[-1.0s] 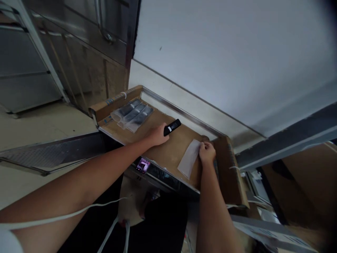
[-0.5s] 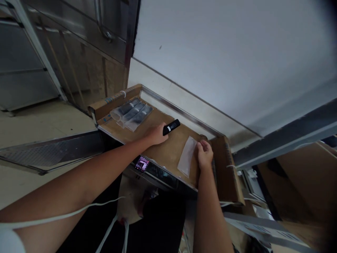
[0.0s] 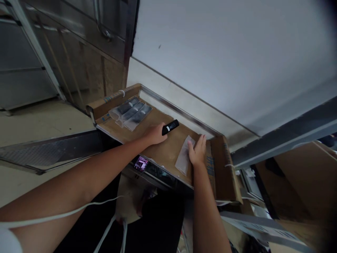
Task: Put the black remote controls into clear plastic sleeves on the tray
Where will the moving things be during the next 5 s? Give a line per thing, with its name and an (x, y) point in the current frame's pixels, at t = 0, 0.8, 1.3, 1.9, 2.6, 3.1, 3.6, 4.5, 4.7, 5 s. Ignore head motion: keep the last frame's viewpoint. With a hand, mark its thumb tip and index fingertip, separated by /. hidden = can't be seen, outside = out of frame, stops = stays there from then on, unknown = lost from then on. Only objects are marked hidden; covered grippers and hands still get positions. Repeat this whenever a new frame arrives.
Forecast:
right hand: (189, 142)/(200, 135) (179, 137)/(189, 135) (179, 136)/(188, 134) (184, 135)/(191, 135) (186, 136)/(193, 135) (186, 137)/(192, 136) (194, 135)/(200, 134) (178, 134)/(187, 132) (185, 132)/(191, 130) (182, 132)/(194, 135)

